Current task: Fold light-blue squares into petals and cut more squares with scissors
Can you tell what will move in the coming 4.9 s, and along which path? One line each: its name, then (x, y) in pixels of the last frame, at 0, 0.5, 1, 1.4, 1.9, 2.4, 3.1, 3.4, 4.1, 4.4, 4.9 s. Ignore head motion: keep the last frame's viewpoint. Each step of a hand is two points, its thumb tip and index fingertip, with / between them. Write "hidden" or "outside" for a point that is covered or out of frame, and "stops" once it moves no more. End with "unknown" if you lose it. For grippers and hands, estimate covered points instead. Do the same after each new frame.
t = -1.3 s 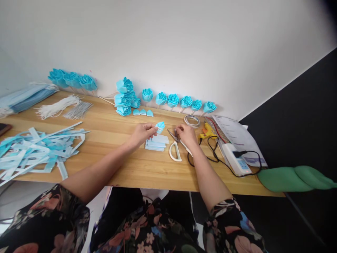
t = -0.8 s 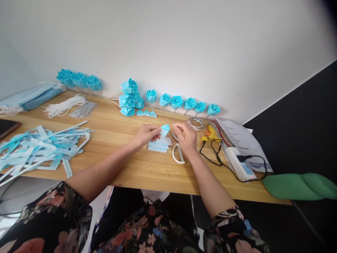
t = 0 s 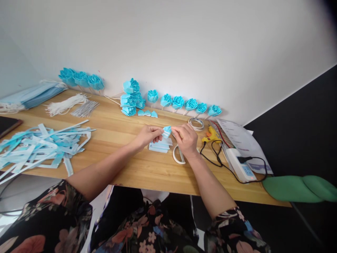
left hand: (166, 131)/(162, 139) (169, 132)/(164, 138) (165, 130)/(163, 137) (164, 128)/(160, 136) (166, 130)/(160, 137) (167, 130)/(161, 137) (168, 137)/(161, 140) (169, 138)/(162, 140) (167, 133)/(160, 136) stops
right hand: (173, 130)/(170, 129) (172, 131)/(169, 130) (169, 132)/(166, 131) (175, 128)/(170, 120) (168, 133)/(166, 122) (170, 131)/(167, 123) (167, 133)/(166, 123) (171, 130)/(167, 123) (171, 130)/(169, 120) (168, 133)/(166, 122) (167, 134)/(165, 122)

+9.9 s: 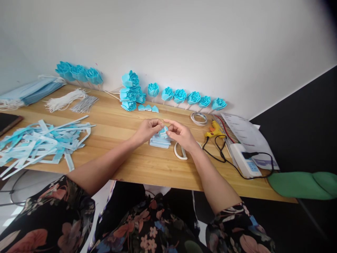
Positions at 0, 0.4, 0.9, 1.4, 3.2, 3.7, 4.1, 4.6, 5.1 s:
light-blue folded fabric petal: (165, 130) (168, 123) (167, 122) (168, 132) (160, 110) stops
left hand: (165, 126)/(161, 130) (167, 125)/(164, 127) (165, 125)/(161, 129) (170, 130)/(162, 137) (152, 118)/(154, 118) (155, 118)/(155, 119) (154, 118)/(156, 119) (164, 125)/(169, 122) (164, 133)/(167, 132)
right hand: (166, 133)/(162, 121) (169, 128)/(168, 117) (174, 123)/(170, 115) (168, 130)/(165, 123) (163, 113)/(161, 109) (164, 114)/(161, 111) (167, 114)/(163, 111) (174, 137)/(169, 136) (192, 141)/(188, 134)

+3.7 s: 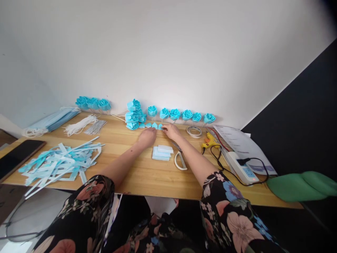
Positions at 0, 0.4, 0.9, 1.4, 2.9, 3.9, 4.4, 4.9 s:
thin white tape roll: (194, 131) (194, 131) (194, 131) (194, 131) (170, 136) (170, 144) (162, 131) (159, 131)
left hand: (155, 134)/(156, 135) (155, 134)/(156, 135) (164, 140)/(168, 137) (165, 147)/(167, 146) (162, 135)/(163, 141) (167, 144)/(167, 150) (156, 128)/(157, 138) (154, 126)/(158, 137)
right hand: (163, 130)/(160, 128) (166, 130)/(162, 128) (173, 150)/(169, 149) (189, 152)/(186, 147) (179, 132)/(173, 138) (173, 144)/(167, 139) (183, 136)/(179, 134) (181, 160)/(183, 150)

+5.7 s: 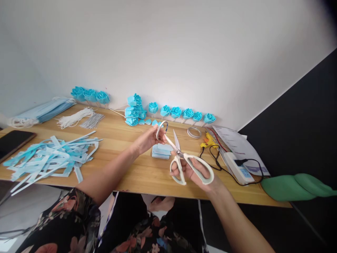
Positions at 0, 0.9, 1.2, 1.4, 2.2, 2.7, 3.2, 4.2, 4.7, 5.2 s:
thin white tape roll: (162, 130) (171, 138) (172, 138) (172, 134) (170, 135) (169, 132) (172, 135) (175, 137) (170, 134) (170, 135)
left hand: (158, 123)/(165, 134) (167, 142)/(169, 150) (168, 144)/(172, 149) (168, 139)/(172, 142) (164, 132)/(165, 144) (163, 131)/(163, 140) (167, 136)/(163, 145) (169, 142)/(170, 149) (163, 132)/(163, 139) (163, 130)/(165, 142)
right hand: (191, 158)/(175, 156) (184, 150)/(170, 152) (184, 150)/(172, 152) (180, 156)/(169, 156) (186, 161)/(172, 160) (187, 161)/(174, 160) (184, 158)/(171, 157) (184, 152)/(171, 154) (185, 164)/(171, 159) (182, 159)/(170, 158)

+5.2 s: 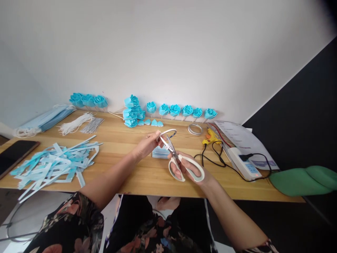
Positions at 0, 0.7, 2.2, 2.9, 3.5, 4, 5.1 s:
white-handled scissors: (176, 155) (174, 152) (177, 156) (176, 153) (179, 153) (170, 160) (176, 156)
left hand: (160, 130)/(164, 142) (163, 137)/(163, 147) (159, 131)/(165, 142) (162, 138)/(163, 148) (165, 138)/(168, 144) (166, 138)/(168, 141) (162, 133)/(166, 145)
right hand: (181, 159)/(170, 158) (180, 153)/(168, 155) (184, 160)/(170, 160) (184, 155)/(169, 156) (185, 154)/(172, 157) (174, 164)/(163, 162) (184, 160)/(169, 160)

